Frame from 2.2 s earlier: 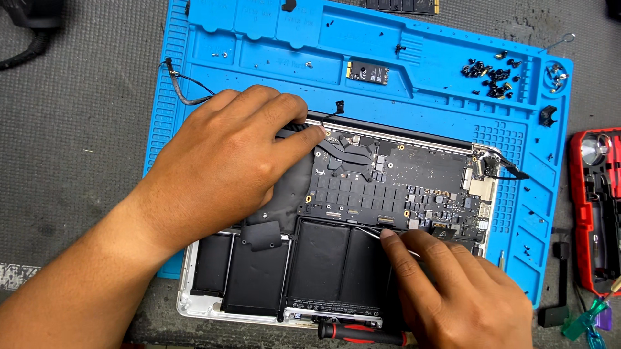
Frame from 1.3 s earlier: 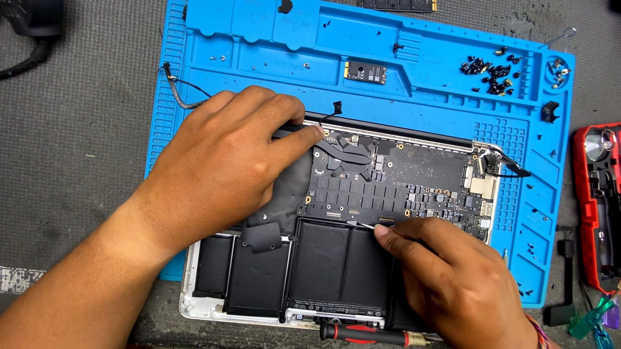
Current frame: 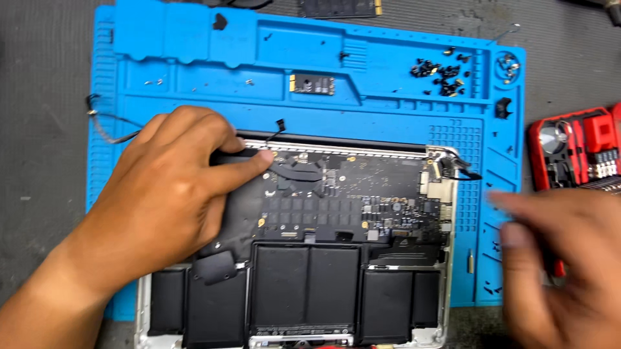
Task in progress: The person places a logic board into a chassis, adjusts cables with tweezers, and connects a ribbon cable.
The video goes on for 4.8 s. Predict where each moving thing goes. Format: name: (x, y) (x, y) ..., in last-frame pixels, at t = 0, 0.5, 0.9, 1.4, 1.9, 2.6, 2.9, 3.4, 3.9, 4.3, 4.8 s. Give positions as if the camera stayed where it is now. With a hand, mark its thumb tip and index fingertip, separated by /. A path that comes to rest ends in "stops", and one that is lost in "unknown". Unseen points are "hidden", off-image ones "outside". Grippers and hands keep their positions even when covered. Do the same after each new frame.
black laptop logic board: (347, 197) (347, 201) (350, 196) (361, 186) (350, 192) (358, 208) (364, 195) (346, 189) (351, 191) (333, 193) (265, 219)
metal tweezers: (383, 277) (429, 296) (403, 262) (396, 251) (386, 237) hidden hidden hidden (399, 235) (391, 206) (381, 197)
left hand: (235, 174)/(270, 159) (241, 186)/(265, 168) (249, 183)/(270, 161) (246, 170)/(250, 160) (239, 180)/(261, 153) (231, 170)/(254, 166) (253, 143)/(264, 162) (247, 128)/(257, 156) (222, 145)/(251, 122) (208, 169)/(246, 136) (162, 173)/(225, 147)
right hand: (509, 228)/(498, 193) (437, 297)/(413, 246) (422, 283)/(418, 252) (423, 269)/(423, 220) (361, 273)/(379, 190) (395, 256)/(383, 214) (385, 214)/(371, 178) (372, 209)/(373, 174) (412, 223)/(383, 192) (365, 249)/(376, 175) (355, 236)/(363, 160)

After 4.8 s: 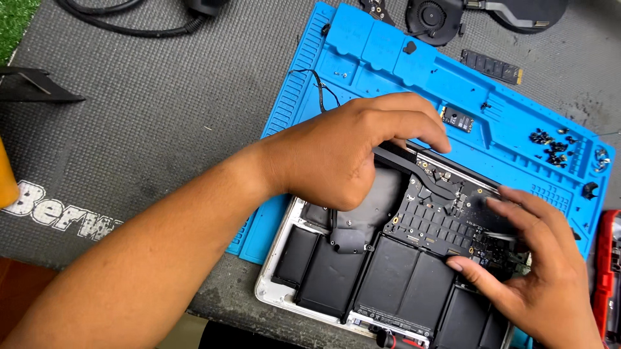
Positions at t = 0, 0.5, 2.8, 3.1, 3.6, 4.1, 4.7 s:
black laptop logic board: (464, 223) (481, 227) (471, 221) (477, 224) (482, 225) stops
metal tweezers: (501, 237) (357, 253) hidden (440, 318) (472, 279) (475, 274) (459, 266)
black speaker module with cable: (348, 239) (351, 239) hidden (333, 298) (337, 309) stops
left hand: (355, 156)/(446, 156) (364, 156)/(454, 147) (386, 192)/(412, 170) (387, 173)/(406, 152) (394, 172)/(398, 155) stops
right hand: (456, 262)/(493, 201) (333, 265)/(348, 205) unknown

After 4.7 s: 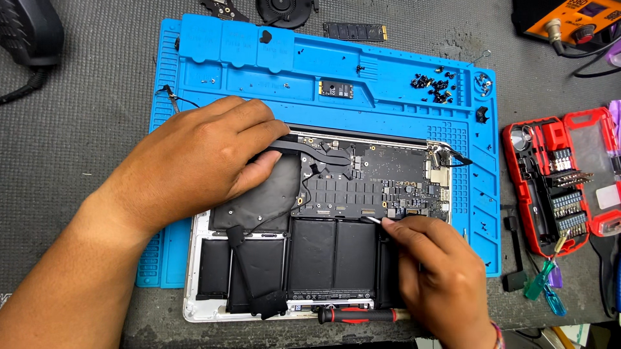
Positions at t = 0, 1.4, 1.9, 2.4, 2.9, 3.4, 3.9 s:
metal tweezers: (376, 221) (383, 220) (398, 230) (364, 227) stops
left hand: (275, 158)/(276, 137) (276, 156)/(282, 135) (262, 149)/(273, 139) (263, 152)/(268, 145) stops
right hand: (408, 241)/(385, 225) (417, 231)/(394, 223) (425, 242)/(406, 235) (399, 244)/(378, 229) (394, 241)/(376, 225) (401, 245)/(373, 227) (409, 242)/(374, 223)

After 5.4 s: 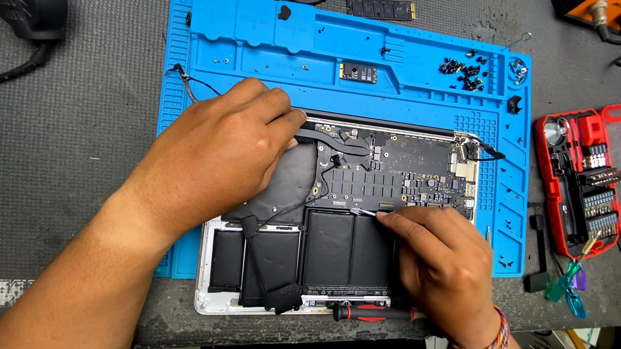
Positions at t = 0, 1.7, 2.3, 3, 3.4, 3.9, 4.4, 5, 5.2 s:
metal tweezers: (372, 214) hidden (484, 227) (518, 201) (491, 208) (491, 203) (503, 211) (495, 210) (496, 210)
left hand: (282, 140)/(282, 136) (316, 168)/(332, 141) (325, 206)/(343, 166) (336, 196)/(347, 163) (334, 198)/(346, 164) (328, 202)/(344, 163) stops
right hand: (405, 222)/(382, 216) (603, 168)/(599, 142) (490, 213)/(462, 185) (494, 177)/(491, 167) (485, 194)/(473, 180) (485, 194)/(474, 185) (487, 196)/(478, 183) (478, 198)/(474, 184) (478, 196)/(476, 185)

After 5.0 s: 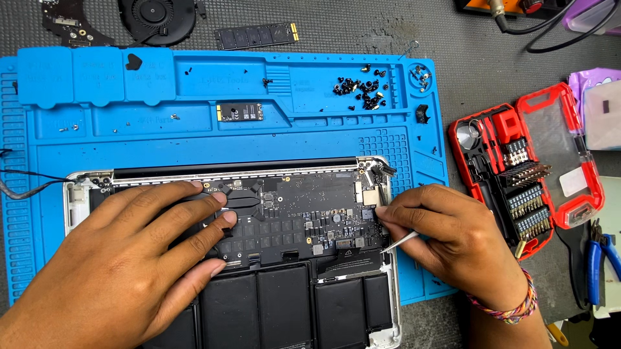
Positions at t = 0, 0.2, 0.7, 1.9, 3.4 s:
metal tweezers: (403, 240) (403, 240) (404, 244) (440, 242) hidden
right hand: (386, 228)/(380, 214) (385, 226)/(381, 215) (387, 225)/(380, 215) (405, 242)/(373, 224) (468, 204)/(439, 171)

